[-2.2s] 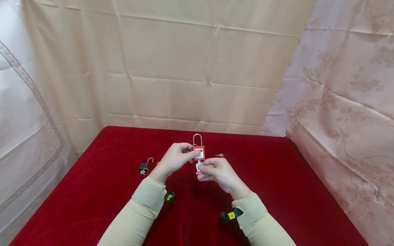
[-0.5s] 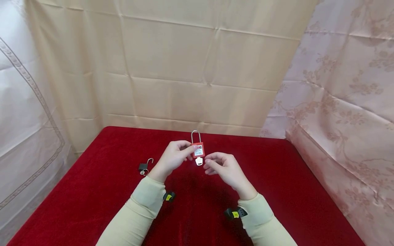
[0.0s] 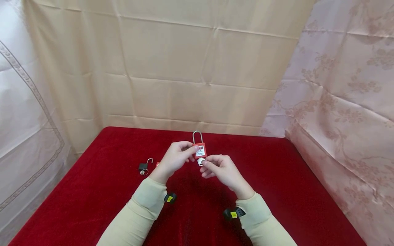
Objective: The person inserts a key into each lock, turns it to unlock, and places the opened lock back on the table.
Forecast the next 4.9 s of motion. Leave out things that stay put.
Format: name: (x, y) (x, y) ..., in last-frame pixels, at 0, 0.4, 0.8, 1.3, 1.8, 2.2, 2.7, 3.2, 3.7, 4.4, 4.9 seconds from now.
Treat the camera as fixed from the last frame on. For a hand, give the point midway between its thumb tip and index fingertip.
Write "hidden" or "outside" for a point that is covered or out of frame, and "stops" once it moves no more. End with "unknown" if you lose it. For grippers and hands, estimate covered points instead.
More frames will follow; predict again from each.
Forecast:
red padlock with white label: (199, 150) (199, 150) (199, 149) (200, 149) (203, 150) (202, 151) (199, 148) (200, 150) (204, 155) (209, 161) (210, 165)
large silver key: (201, 161) (201, 162) (200, 161) (201, 161) (203, 161) (203, 162) (200, 160) (200, 162) (204, 166) (209, 173) (209, 177)
left hand: (198, 149) (199, 149) (198, 149) (198, 149) (201, 150) (200, 150) (197, 147) (198, 149) (202, 153) (207, 160) (208, 164)
right hand: (202, 164) (201, 166) (202, 164) (202, 163) (202, 165) (202, 165) (207, 159) (221, 148) (227, 141) (216, 147) (213, 151)

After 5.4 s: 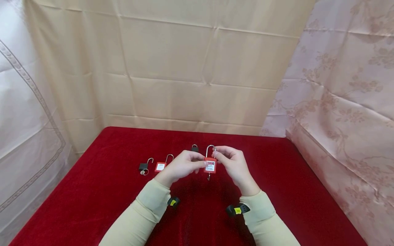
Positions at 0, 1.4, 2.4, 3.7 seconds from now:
right hand: (214, 151) (219, 149) (218, 142) (215, 143)

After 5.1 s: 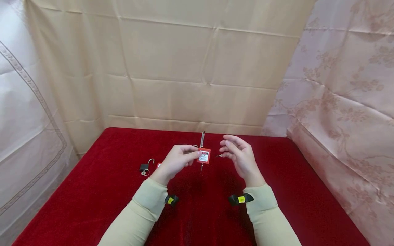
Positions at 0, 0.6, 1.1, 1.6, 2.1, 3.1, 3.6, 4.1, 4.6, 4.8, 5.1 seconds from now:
red padlock with white label: (204, 155) (197, 152) (192, 158) (188, 163) (189, 169) stops
large silver key: (202, 167) (195, 164) (190, 168) (185, 173) (187, 177) stops
left hand: (202, 153) (195, 151) (190, 157) (186, 164) (187, 169) (185, 172) (183, 171) (187, 155) (189, 147) stops
right hand: (225, 140) (219, 144) (210, 151) (205, 157) (204, 163) (205, 164) (205, 163) (214, 150) (221, 145) stops

